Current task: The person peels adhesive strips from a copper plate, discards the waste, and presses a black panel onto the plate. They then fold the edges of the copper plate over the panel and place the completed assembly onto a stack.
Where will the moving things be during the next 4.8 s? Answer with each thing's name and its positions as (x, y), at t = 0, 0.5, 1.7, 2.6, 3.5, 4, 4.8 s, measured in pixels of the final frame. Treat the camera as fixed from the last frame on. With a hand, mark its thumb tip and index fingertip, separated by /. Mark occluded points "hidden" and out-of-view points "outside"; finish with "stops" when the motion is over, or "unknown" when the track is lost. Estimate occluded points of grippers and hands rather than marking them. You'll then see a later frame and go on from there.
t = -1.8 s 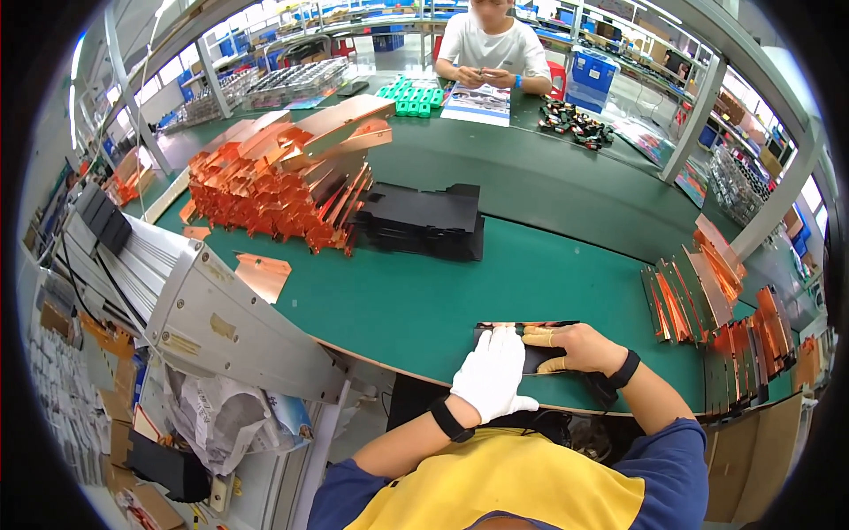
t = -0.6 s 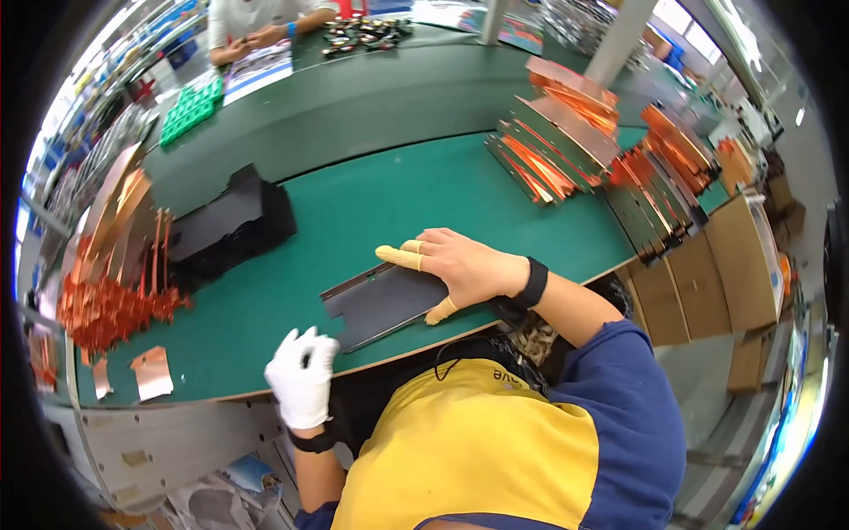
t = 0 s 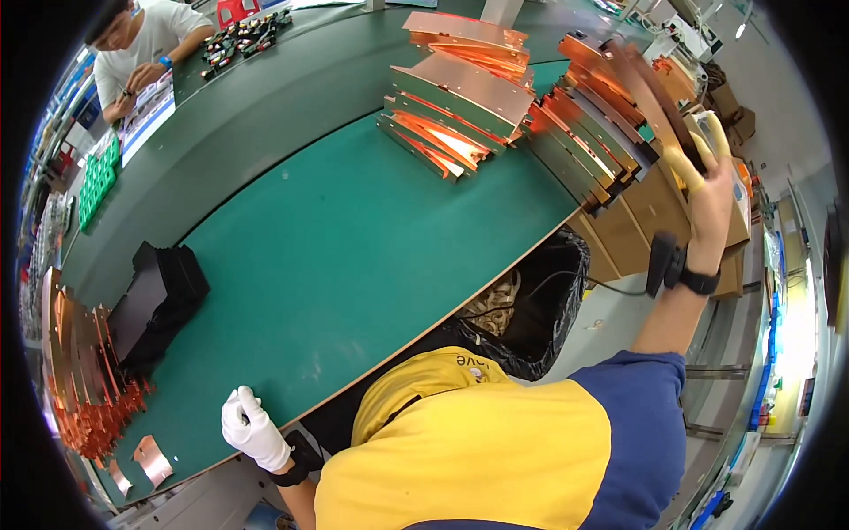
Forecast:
copper plate with black panel attached: (655, 109) (397, 295) (607, 102) (602, 106) hidden hidden hidden
flanged copper plate: hidden hidden hidden hidden (496, 56) (302, 353) (316, 348)
left hand: (241, 389)/(249, 401) (357, 323)/(360, 284) (288, 336)/(278, 301) (300, 344)/(293, 314) (303, 383)/(291, 352) (323, 385)/(313, 370) (334, 382)/(325, 373)
right hand: (684, 145)/(708, 122) (501, 242)/(451, 224) (615, 121)/(617, 92) (616, 123)/(616, 103) (547, 45)/(531, 28) (334, 304)/(333, 303) (353, 300)/(349, 291)

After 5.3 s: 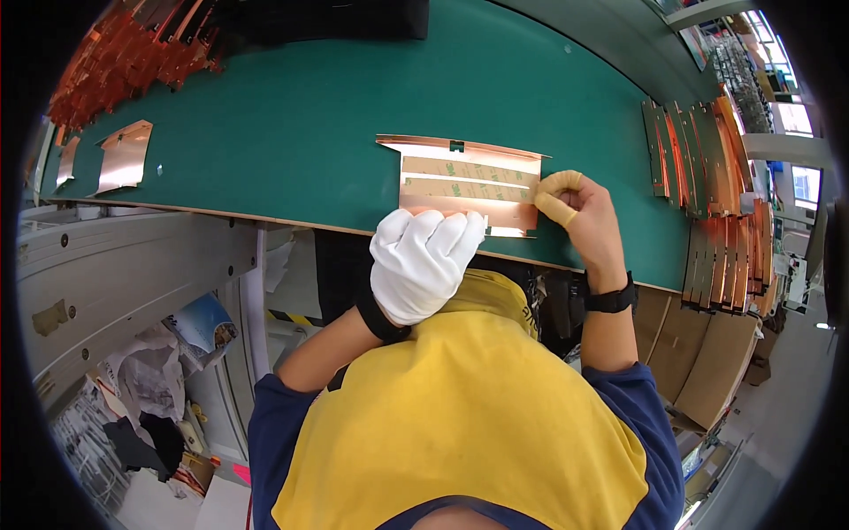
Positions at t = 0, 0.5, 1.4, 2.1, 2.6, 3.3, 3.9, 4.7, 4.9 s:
tan adhesive backing strip: (467, 189) (467, 189) (467, 189) (467, 189) (423, 178) (428, 175) (416, 181) (630, 298) hidden
torn sliver of tan backing paper: hidden (532, 184) (522, 169) (599, 296) hidden hidden hidden hidden hidden
right hand: (538, 195)/(537, 189) (539, 186)/(542, 181) (552, 169)/(548, 165) (614, 307)/(620, 307) (441, 185)/(426, 174) (432, 182)/(428, 171) (426, 181)/(422, 170) (628, 274)/(635, 286) (569, 202)/(576, 199)

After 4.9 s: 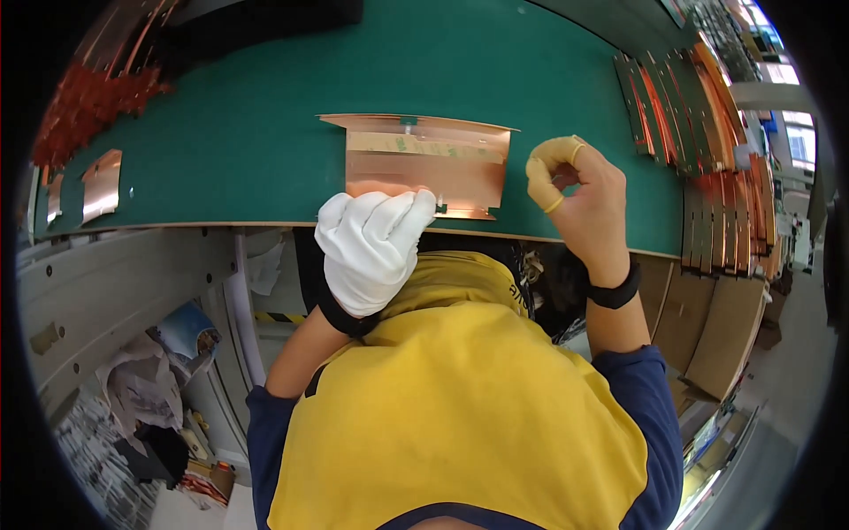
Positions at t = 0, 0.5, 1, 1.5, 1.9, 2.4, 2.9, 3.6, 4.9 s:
flanged copper plate: (424, 164) (422, 160) (425, 158) (423, 155) (420, 155) (422, 156) (426, 152) (415, 150) (426, 154)
tan adhesive backing strip: (424, 146) (433, 141) (443, 137) (444, 135) (443, 136) (440, 133) (447, 130) (419, 121) (412, 119)
left hand: (416, 210)/(433, 195) (424, 214)/(436, 195) (432, 215)/(439, 194) (433, 213)/(427, 216) (433, 213)/(428, 213) (435, 212)/(436, 195) (434, 211)/(437, 199) (458, 193)/(445, 197) (481, 192)/(469, 181)
right hand: (534, 168)/(542, 163) (374, 141)/(374, 113) (377, 137)/(381, 105) (375, 141)/(380, 107) (378, 138)/(382, 105) (375, 139)/(379, 104) (384, 135)/(384, 105) (394, 133)/(385, 127) (394, 134)/(383, 130)

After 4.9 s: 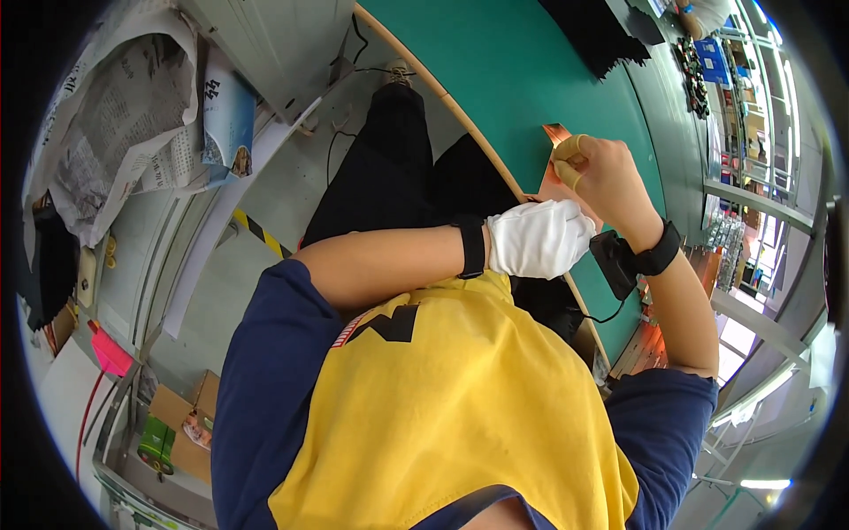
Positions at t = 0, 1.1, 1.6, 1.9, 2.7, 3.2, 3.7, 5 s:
flanged copper plate: (568, 193) (576, 189) (561, 144) (552, 141) (563, 188) (558, 213) (541, 221) (543, 226)
notched black panel: hidden hidden outside outside (712, 129) (600, 187) (563, 184) (560, 184)
tan adhesive backing strip: (565, 162) (676, 358) hidden hidden hidden hidden hidden hidden
left hand: (574, 243)/(573, 231) (570, 239)/(578, 233) (528, 161)/(537, 164) (511, 161)/(536, 164) (526, 211)/(556, 216) (531, 211)/(563, 208) (518, 217)/(553, 202) (521, 217)/(553, 209)
right hand: (565, 164)/(560, 155) (695, 359)/(688, 358) (667, 287)/(662, 286) (642, 35)/(649, 35) (710, 159)/(711, 148) (620, 221)/(621, 209) (591, 231)/(600, 223) (591, 231)/(598, 220)

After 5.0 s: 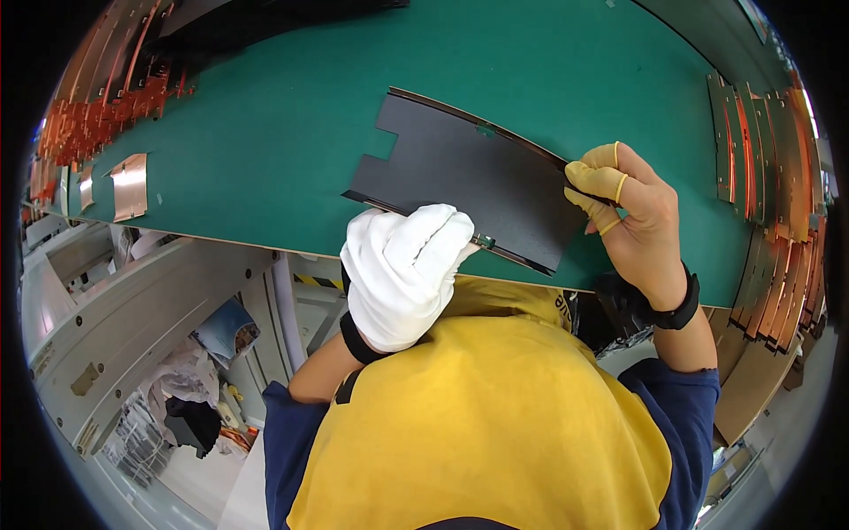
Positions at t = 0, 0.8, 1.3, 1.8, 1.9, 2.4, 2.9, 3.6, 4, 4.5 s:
flanged copper plate: (480, 242) (488, 242) (492, 243) hidden hidden hidden (523, 221) (427, 155) (446, 142) (480, 202)
notched black panel: (464, 179) (468, 178) (472, 176) (484, 184) (485, 186) (486, 196) (504, 233) (541, 200) (562, 203) (535, 165)
left hand: (456, 242)/(465, 225) (447, 232)/(452, 225) (448, 234)/(450, 228) (466, 229)/(481, 101) (467, 227)/(484, 103) (483, 223)/(487, 102) (479, 209)/(490, 97) (438, 229)/(455, 207) (476, 261)/(502, 231) (470, 242)/(501, 216)
right hand: (574, 188)/(565, 174) (575, 189)/(565, 174) (581, 185)/(583, 161) (593, 160)/(589, 139) (591, 175)/(585, 153) (588, 182)/(585, 171) (592, 152)/(606, 142) (635, 174)/(632, 162) (666, 163)/(657, 152) (650, 165)/(645, 140)

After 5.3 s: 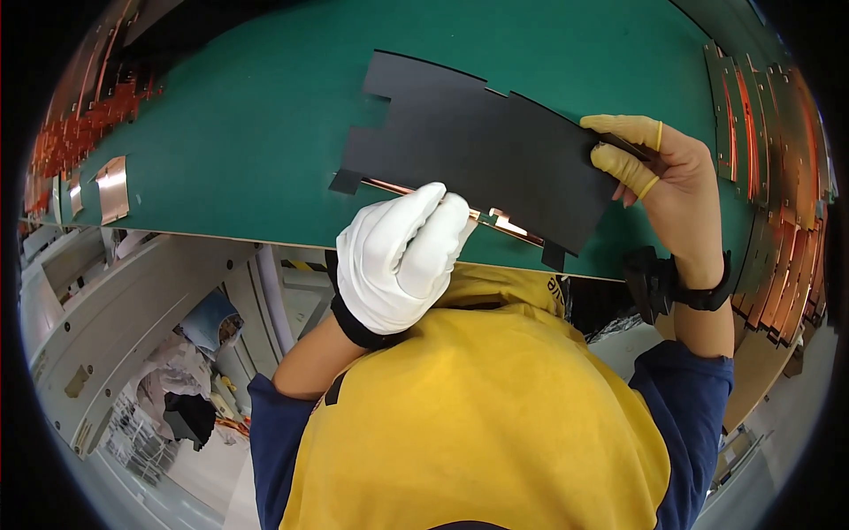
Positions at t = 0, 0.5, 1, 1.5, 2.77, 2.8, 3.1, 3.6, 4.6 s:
flanged copper plate: (488, 219) (488, 226) (487, 227) (487, 223) (494, 220) (496, 220) (505, 218) (493, 151) (485, 181)
notched black panel: (471, 152) (464, 153) (463, 154) (464, 152) (468, 145) (470, 146) (476, 144) (484, 138) (482, 133)
left hand: (456, 217)/(467, 197) (461, 224)/(473, 194) (459, 232)/(471, 201) (461, 224)/(469, 204) (469, 216)/(457, 213) (470, 217)/(458, 215) (480, 214)/(466, 218) (474, 211)/(468, 213) (395, 133)/(388, 116)
right hand: (594, 160)/(584, 126) (574, 177)/(571, 130) (576, 181)/(572, 136) (575, 178)/(570, 135) (594, 159)/(574, 147) (595, 154)/(577, 143) (552, 107)/(544, 90) (501, 82)/(500, 64) (566, 194)/(557, 136)

